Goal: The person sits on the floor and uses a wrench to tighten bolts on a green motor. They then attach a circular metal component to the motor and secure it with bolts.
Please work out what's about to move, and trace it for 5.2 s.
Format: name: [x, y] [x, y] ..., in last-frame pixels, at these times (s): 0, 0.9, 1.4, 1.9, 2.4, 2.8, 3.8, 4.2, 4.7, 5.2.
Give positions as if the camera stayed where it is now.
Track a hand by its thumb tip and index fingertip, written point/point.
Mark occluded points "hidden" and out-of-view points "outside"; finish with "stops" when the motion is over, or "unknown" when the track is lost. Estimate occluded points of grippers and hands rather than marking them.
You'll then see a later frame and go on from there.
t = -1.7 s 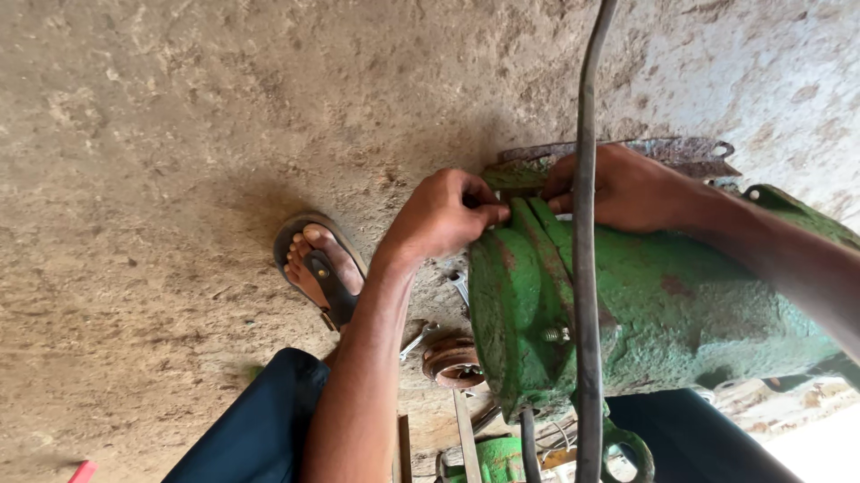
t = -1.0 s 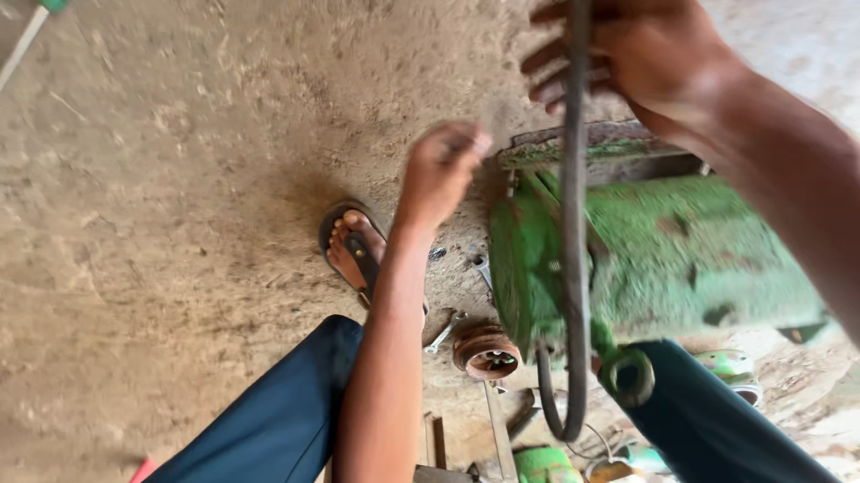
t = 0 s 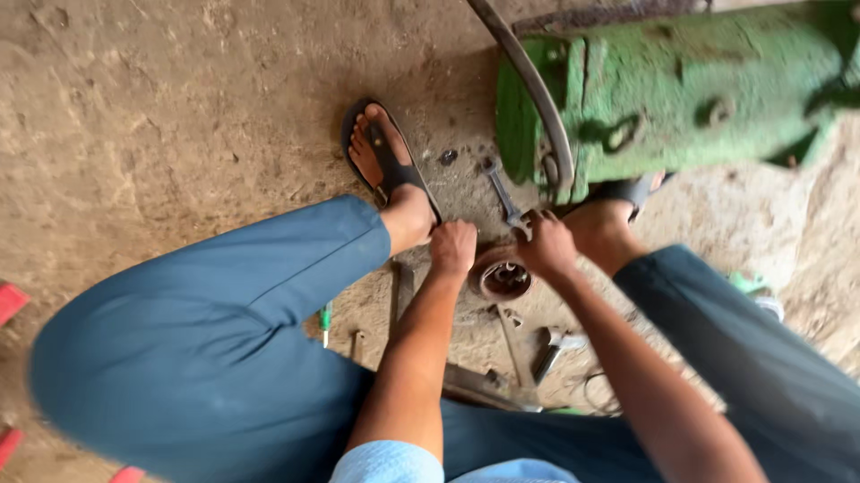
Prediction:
small silver wrench: hidden hidden [456, 227] [484, 204] [490, 222] [507, 146] outside outside outside outside
dark steel wrench: [505, 199] [495, 200] [488, 208] [503, 214] [513, 235] [568, 267] outside outside outside outside
left hand: [463, 231]/[462, 235] [462, 233]/[459, 230] [459, 214]/[449, 213] [463, 178]/[474, 169] [493, 216]/[470, 160] [544, 264]/[558, 238] outside outside outside outside
right hand: [514, 225]/[526, 212] [519, 213]/[527, 204] [500, 227]/[505, 224] [512, 229]/[513, 230] [521, 244]/[526, 246] [571, 242]/[573, 239] outside outside outside outside

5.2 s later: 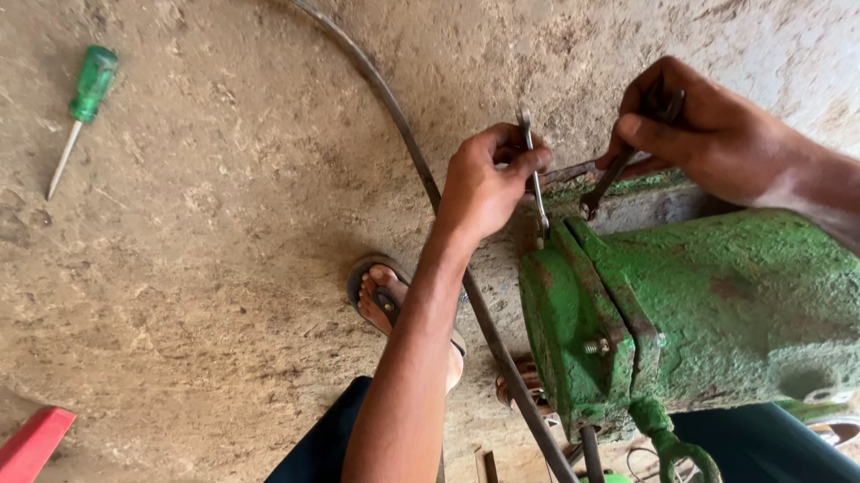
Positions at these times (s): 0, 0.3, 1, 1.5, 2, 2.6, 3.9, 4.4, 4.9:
small silver wrench: [533, 177] [556, 180] [566, 243] [563, 262] [563, 254] [545, 239] [592, 214] [554, 216] [549, 205]
dark steel wrench: [629, 152] [628, 158] [596, 159] [614, 102] [659, 169] [572, 161] [595, 133] [629, 126] [669, 207]
left hand: [545, 159]/[541, 156] [571, 191]/[566, 182] [571, 254]/[578, 236] [572, 261]/[580, 240] [569, 257]/[576, 237] [565, 251]/[572, 237] [586, 241]/[588, 225] [565, 236]/[562, 228] [569, 224]/[566, 214]
right hand: [630, 129]/[625, 128] [632, 138]/[626, 132] [580, 149]/[591, 158] [599, 93]/[602, 102] [636, 195]/[634, 182] [558, 152]/[566, 149] [577, 144]/[587, 140] [606, 130]/[610, 122] [638, 216]/[644, 209]

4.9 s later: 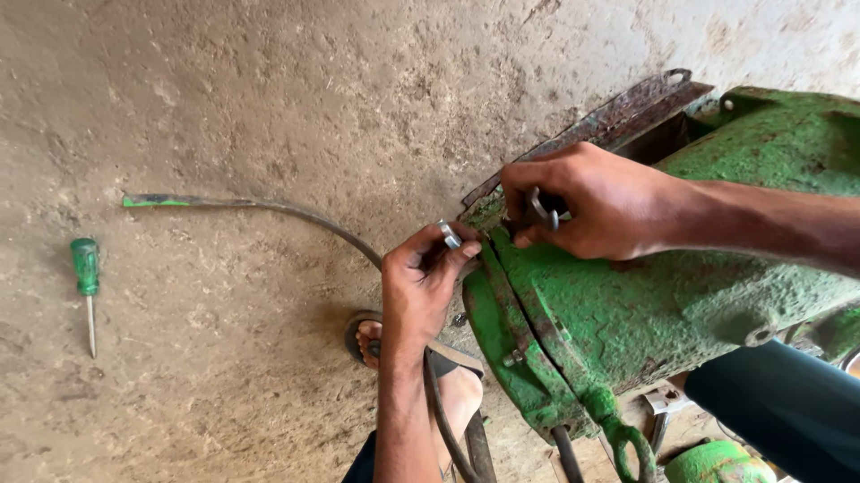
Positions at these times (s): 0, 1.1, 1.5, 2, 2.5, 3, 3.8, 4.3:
small silver wrench: [450, 236] [466, 224] [466, 227] [478, 241] [482, 233] [457, 229] [442, 230] [454, 231]
dark steel wrench: [540, 212] [476, 189] [494, 173] hidden hidden hidden [512, 154] [539, 201]
left hand: [473, 247]/[470, 237] [481, 242]/[477, 235] [472, 250]/[490, 241] [465, 263]/[493, 214] [487, 241]/[484, 215] [466, 249]/[462, 222] [451, 225]/[471, 228] [458, 224]/[475, 230]
right hand: [515, 229]/[519, 220] [485, 201]/[476, 189] [461, 188]/[481, 179] [477, 169]/[507, 186] [462, 165]/[443, 148] unknown

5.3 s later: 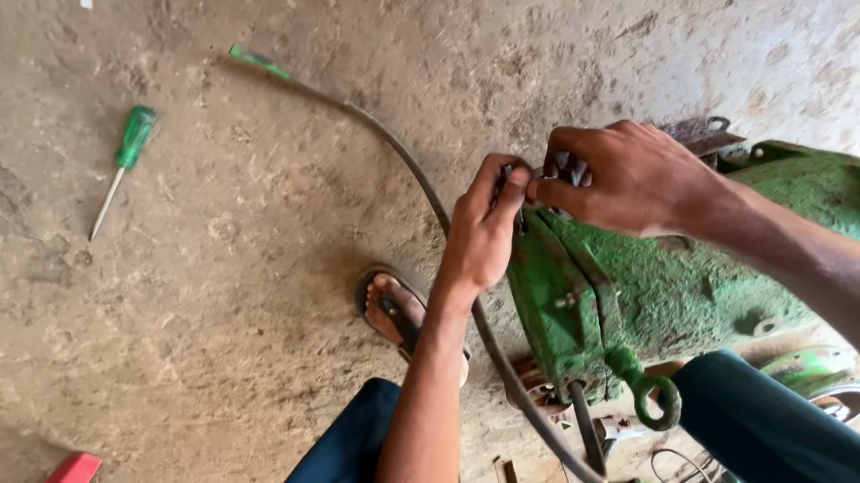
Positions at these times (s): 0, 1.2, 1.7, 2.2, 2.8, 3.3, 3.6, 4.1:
small silver wrench: [512, 181] hidden [535, 171] [528, 174] [484, 174] [404, 203] [409, 190] [489, 251]
dark steel wrench: [564, 170] hidden hidden hidden [570, 147] [718, 257] [696, 337] [541, 277]
left hand: [520, 176]/[526, 177] [515, 184]/[525, 181] [559, 184]/[525, 166] [561, 186]/[524, 174] [514, 218]/[512, 206] [435, 288]/[430, 264] [429, 380]/[425, 345] [539, 320]/[541, 313]
right hand: [537, 193]/[561, 180] [498, 80]/[501, 90] unknown

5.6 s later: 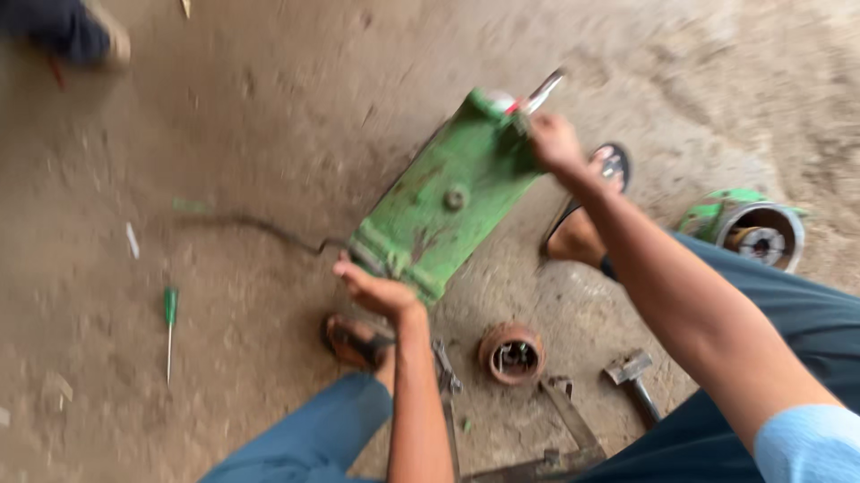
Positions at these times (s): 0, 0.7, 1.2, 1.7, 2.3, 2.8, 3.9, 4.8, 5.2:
green motor body: [443, 199] [484, 234] [522, 212] [521, 201] [517, 205] [534, 203] [505, 183] stops
left hand: [340, 271]/[347, 255] [367, 219]/[375, 220] [498, 186]/[482, 174] [542, 159]/[526, 155] [547, 157]/[531, 154] [552, 164]/[539, 161] [503, 262]/[505, 255] [621, 183]/[623, 173] [606, 163]/[593, 153]
right hand: [531, 118]/[530, 134] [569, 206]/[559, 213] [656, 176]/[653, 157] [620, 188]/[624, 183] [635, 180]/[625, 160] [602, 224]/[597, 189] [672, 364]/[677, 357] [717, 419]/[717, 422] [803, 351]/[793, 360]

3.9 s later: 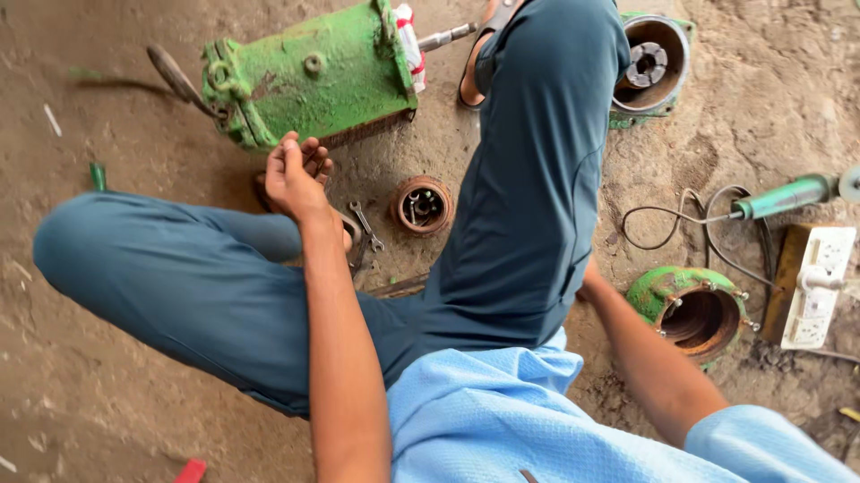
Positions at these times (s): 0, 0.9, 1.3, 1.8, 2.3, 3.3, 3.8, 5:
green motor body: [312, 78] [312, 78] [312, 78] [312, 78] [327, 38] [339, 51] [372, 55] [372, 55]
round green metal end housing: [648, 67] [648, 67] [648, 67] [629, 59] [616, 79] outside outside [514, 56]
thin metal rod: hidden hidden [657, 205] [665, 112] [667, 77] hidden hidden [566, 91]
left hand: [292, 144]/[298, 138] [336, 19]/[346, 12] [345, 12]/[336, 5] outside outside outside outside [494, 53]/[479, 52]
right hand: [549, 242]/[559, 236] [594, 285]/[601, 290] [666, 201]/[664, 214] [675, 69]/[668, 88] [653, 70]/[660, 81] [573, 8]/outside [572, 7]/outside [559, 77]/[551, 93]

